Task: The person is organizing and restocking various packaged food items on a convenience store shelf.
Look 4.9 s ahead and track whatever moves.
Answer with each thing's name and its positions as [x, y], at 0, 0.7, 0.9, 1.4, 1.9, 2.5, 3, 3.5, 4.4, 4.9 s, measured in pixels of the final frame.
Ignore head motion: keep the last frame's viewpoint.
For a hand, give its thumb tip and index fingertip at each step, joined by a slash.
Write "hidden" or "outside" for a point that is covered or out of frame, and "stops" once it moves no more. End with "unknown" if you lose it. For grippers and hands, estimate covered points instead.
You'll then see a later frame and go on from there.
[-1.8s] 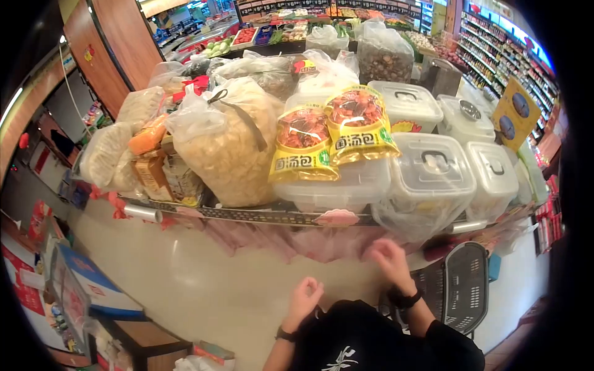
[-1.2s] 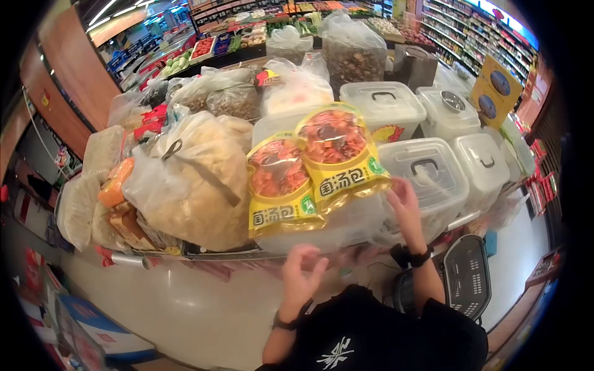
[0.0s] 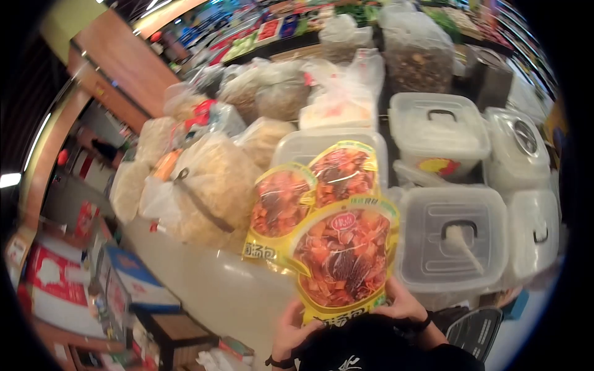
yellow mushroom soup packet: [343, 262] [278, 366] outside hidden hidden hidden hidden hidden hidden hidden
left hand: [320, 321]/[307, 295] outside outside unknown
right hand: [369, 312]/[373, 270] outside/[313, 353] outside unknown

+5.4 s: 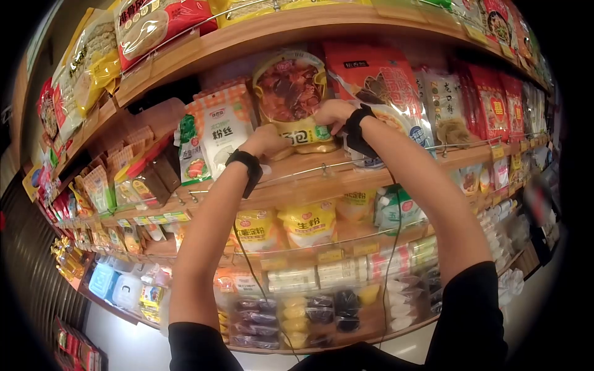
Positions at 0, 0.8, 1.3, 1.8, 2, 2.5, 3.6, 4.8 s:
yellow mushroom soup packet: [293, 100] [290, 96] [312, 99] hidden hidden hidden hidden hidden
left hand: [292, 143]/[275, 141] [299, 149]/[282, 125] [318, 256]/[311, 195] [335, 352]/[324, 343] [335, 365]/[320, 357] outside unknown
right hand: [312, 123]/[320, 126] [302, 122]/[313, 118] [443, 293]/[431, 283] [374, 321]/[363, 316] [353, 345]/[342, 342] outside unknown

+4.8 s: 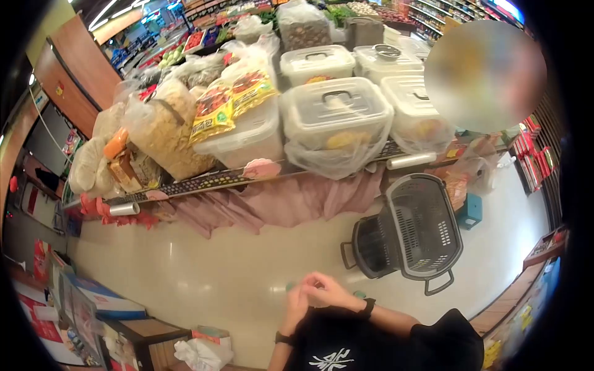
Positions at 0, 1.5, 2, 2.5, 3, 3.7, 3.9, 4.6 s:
yellow mushroom soup packet: [213, 112] [213, 112] [213, 118] [215, 152] [236, 205] [297, 321] [310, 358] [378, 366]
left hand: [306, 286]/[311, 280] [191, 146]/[184, 143] [190, 147]/[189, 147] [183, 181]/[181, 165] [193, 206]/[197, 195] [262, 310]/[274, 302] [287, 352]/[303, 346] [359, 364]/[370, 360]
right hand: [306, 289]/[302, 284] [215, 133]/[219, 118] [211, 127]/[221, 126] [204, 175]/[218, 176] [204, 225]/[230, 217] [257, 348]/[283, 352] outside outside

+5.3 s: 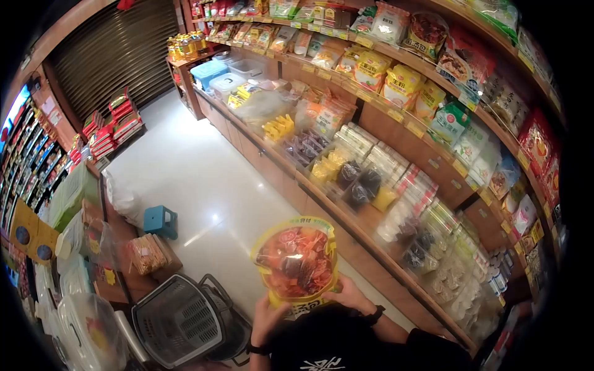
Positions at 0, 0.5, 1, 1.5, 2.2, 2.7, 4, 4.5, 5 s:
yellow mushroom soup packet: [297, 267] [298, 212] [323, 143] [347, 110] [385, 33] [422, 29] [426, 34] stops
left hand: [289, 303]/[285, 294] [286, 250]/[282, 247] [297, 170]/[300, 178] [327, 130]/[328, 129] [366, 50]/[370, 42] [407, 37]/[409, 37] [402, 42]/[404, 36] [334, 135]/[336, 134] [326, 146]/[328, 145]
right hand: [322, 295]/[322, 273] [321, 242]/[320, 229] [339, 165]/[338, 160] [353, 134]/[360, 130] [395, 53]/[407, 52] [428, 39]/[435, 43] [425, 47]/[440, 39] [400, 151]/[407, 149] [344, 142]/[351, 138]

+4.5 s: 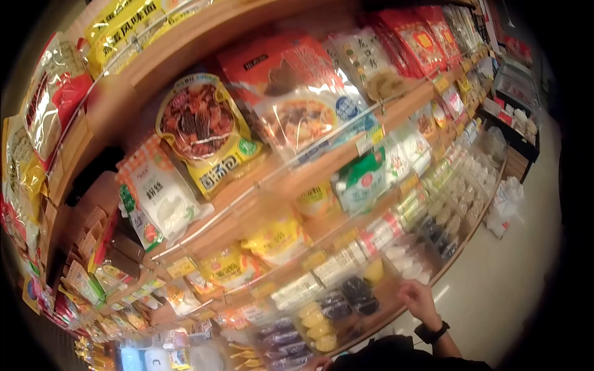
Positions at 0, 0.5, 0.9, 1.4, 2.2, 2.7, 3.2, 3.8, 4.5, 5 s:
left hand: [329, 362]/[329, 360] [335, 368]/[335, 365] outside outside unknown
right hand: [398, 296]/[398, 283] [364, 370]/[362, 363] outside unknown

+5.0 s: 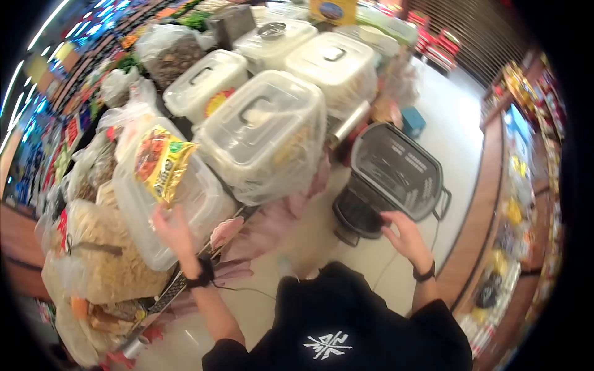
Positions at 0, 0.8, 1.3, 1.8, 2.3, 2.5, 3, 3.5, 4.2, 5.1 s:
yellow mushroom soup packet: [162, 163] [161, 162] [159, 173] [198, 206] [295, 212] [322, 208] [378, 211] [418, 216] [432, 257] [484, 222]
left hand: [179, 208]/[165, 205] [158, 181]/[140, 192] [146, 190]/[149, 188] [194, 251]/[182, 232] [292, 262]/[279, 237] [310, 258]/[297, 233] [361, 257]/[348, 234] [399, 258]/[390, 237] [414, 294]/[405, 278] [472, 251]/[465, 240]
right hand: [385, 230]/[384, 216] [341, 256]/[337, 243] [326, 248]/[320, 231] [298, 251]/[292, 219] [322, 255]/[326, 213] [344, 254]/[350, 213] [396, 255]/[399, 221] [431, 254]/[431, 228] [442, 287]/[443, 261] [492, 246]/[486, 231]

